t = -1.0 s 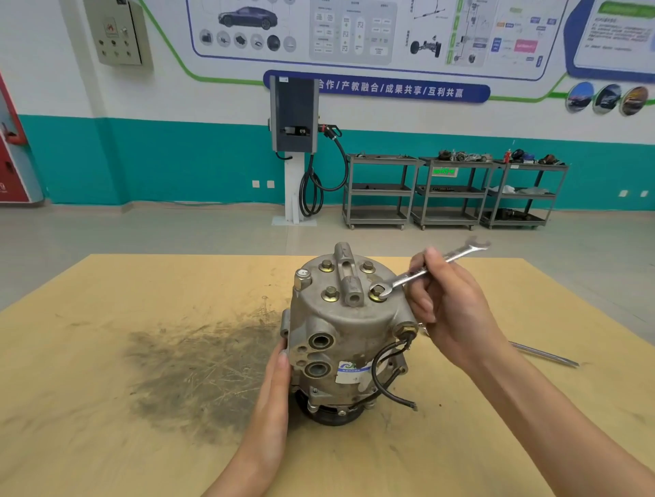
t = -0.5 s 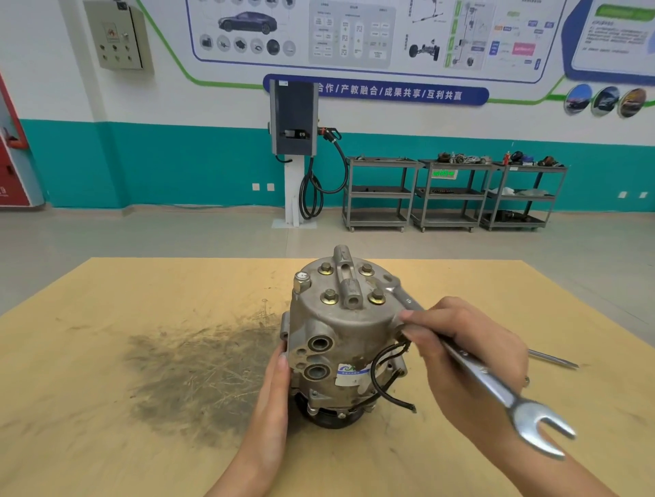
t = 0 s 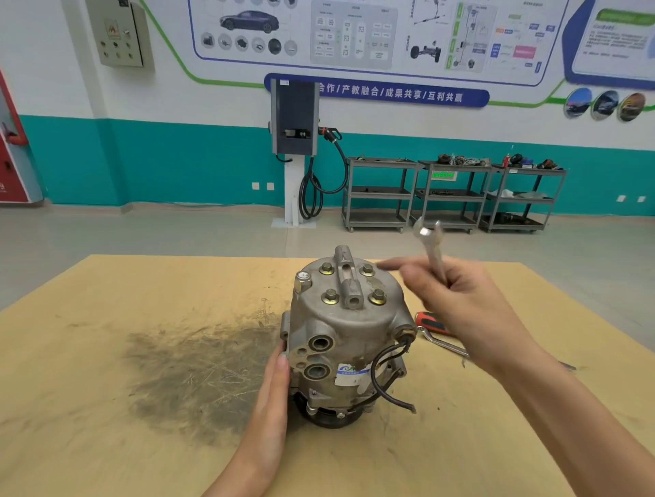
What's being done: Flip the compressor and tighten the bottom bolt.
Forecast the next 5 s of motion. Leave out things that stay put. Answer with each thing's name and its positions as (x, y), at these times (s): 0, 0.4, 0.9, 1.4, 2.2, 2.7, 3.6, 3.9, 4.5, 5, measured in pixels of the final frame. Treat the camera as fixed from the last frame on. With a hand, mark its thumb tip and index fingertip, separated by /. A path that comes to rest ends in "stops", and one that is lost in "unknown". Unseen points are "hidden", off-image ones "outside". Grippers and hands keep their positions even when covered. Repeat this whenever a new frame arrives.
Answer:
silver open-end wrench: (440, 275) (426, 279) (430, 281) (432, 287) (427, 284) (469, 233) (423, 269) (401, 267) (403, 271) (394, 267)
right hand: (402, 271)/(377, 273) (367, 299)/(375, 299) (369, 296)/(374, 295) (373, 296)/(368, 290) (376, 288)/(371, 288) (469, 208)/(429, 233) (414, 248)/(407, 265) (394, 245)/(391, 263) (400, 253)/(392, 271) (386, 250)/(384, 269)

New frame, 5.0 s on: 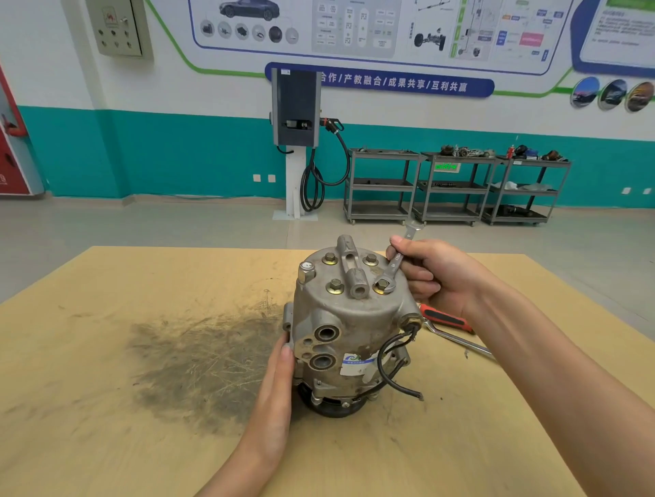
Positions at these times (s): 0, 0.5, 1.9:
silver open-end wrench: (398, 257) (402, 258) (443, 342)
right hand: (390, 240)/(388, 259) (393, 239)/(389, 257) (424, 320)/(436, 352)

